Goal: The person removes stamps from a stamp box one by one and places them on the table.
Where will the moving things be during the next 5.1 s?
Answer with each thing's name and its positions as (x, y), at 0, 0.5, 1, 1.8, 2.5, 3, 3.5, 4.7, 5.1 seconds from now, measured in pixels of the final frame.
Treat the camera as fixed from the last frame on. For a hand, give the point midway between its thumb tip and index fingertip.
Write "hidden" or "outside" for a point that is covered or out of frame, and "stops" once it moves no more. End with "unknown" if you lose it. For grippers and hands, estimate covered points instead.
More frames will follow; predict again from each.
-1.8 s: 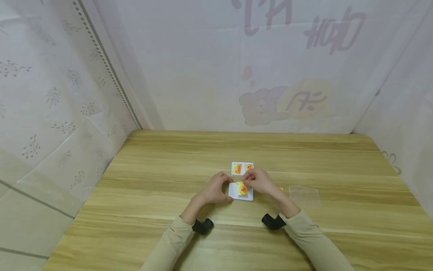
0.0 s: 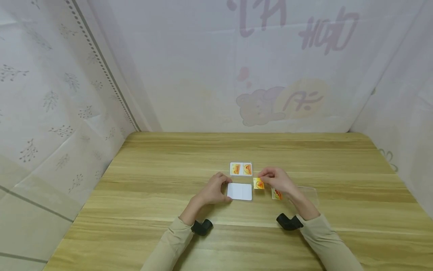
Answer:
left hand: (226, 193) (226, 194) (226, 193) (226, 194) (227, 193) (232, 187) (247, 185) (285, 191) (290, 194)
right hand: (255, 179) (259, 181) (259, 185) (260, 187) (261, 183) (270, 181) (281, 182) (302, 193) (305, 194)

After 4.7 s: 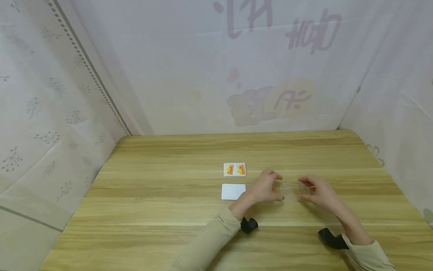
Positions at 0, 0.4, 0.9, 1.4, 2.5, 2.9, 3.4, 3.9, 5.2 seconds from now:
clear plastic box lid: (296, 193) (296, 192) (296, 193) (296, 193) (289, 188) (282, 186) (274, 186) (264, 186) (242, 187)
left hand: (278, 190) (283, 192) (283, 193) (283, 194) (277, 188) (271, 187) (262, 186) (253, 187) (230, 188)
right hand: (295, 190) (297, 192) (299, 194) (299, 195) (293, 187) (287, 186) (279, 186) (269, 186) (246, 186)

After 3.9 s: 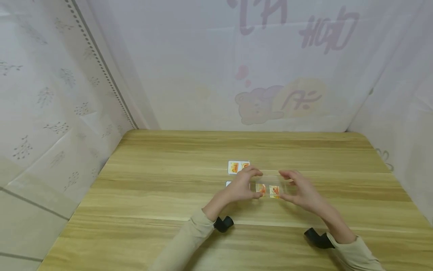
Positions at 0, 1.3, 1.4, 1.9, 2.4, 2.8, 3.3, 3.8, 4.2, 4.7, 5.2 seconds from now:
clear plastic box lid: (269, 186) (247, 185) (245, 185) (240, 187) (238, 188) stops
left hand: (258, 186) (235, 186) (233, 187) (227, 188) (225, 190) (224, 190) (224, 191) (225, 191) (225, 191) (226, 189) (223, 174)
right hand: (275, 186) (251, 185) (250, 185) (244, 187) (240, 189) (240, 189) (239, 189) (239, 191) (239, 191) (239, 189) (242, 177)

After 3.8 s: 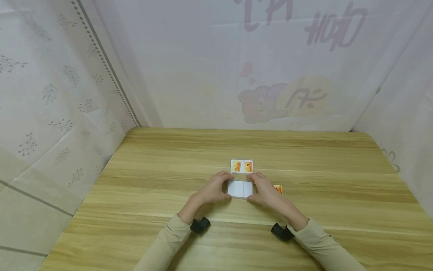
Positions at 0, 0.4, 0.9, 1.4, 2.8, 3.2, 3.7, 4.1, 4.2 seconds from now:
left hand: (228, 189) (228, 190) (229, 188) (226, 173) (229, 165) stops
right hand: (242, 190) (242, 190) (242, 188) (245, 176) (243, 165) stops

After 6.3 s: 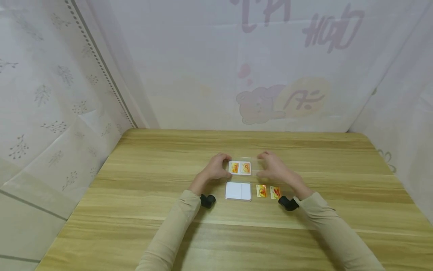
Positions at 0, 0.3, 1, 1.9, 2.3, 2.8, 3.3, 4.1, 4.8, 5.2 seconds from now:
clear plastic box lid: (252, 166) (257, 166) (268, 167) (282, 169) (290, 171) (294, 171) stops
right hand: (253, 167) (258, 167) (268, 167) (283, 171) (290, 173) (293, 173) (294, 173) (291, 169) (276, 164) (269, 163)

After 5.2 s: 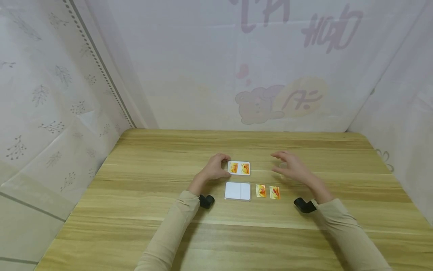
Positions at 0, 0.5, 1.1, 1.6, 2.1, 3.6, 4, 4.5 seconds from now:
right hand: (268, 163) (259, 161) (250, 162) (243, 163) (241, 165) stops

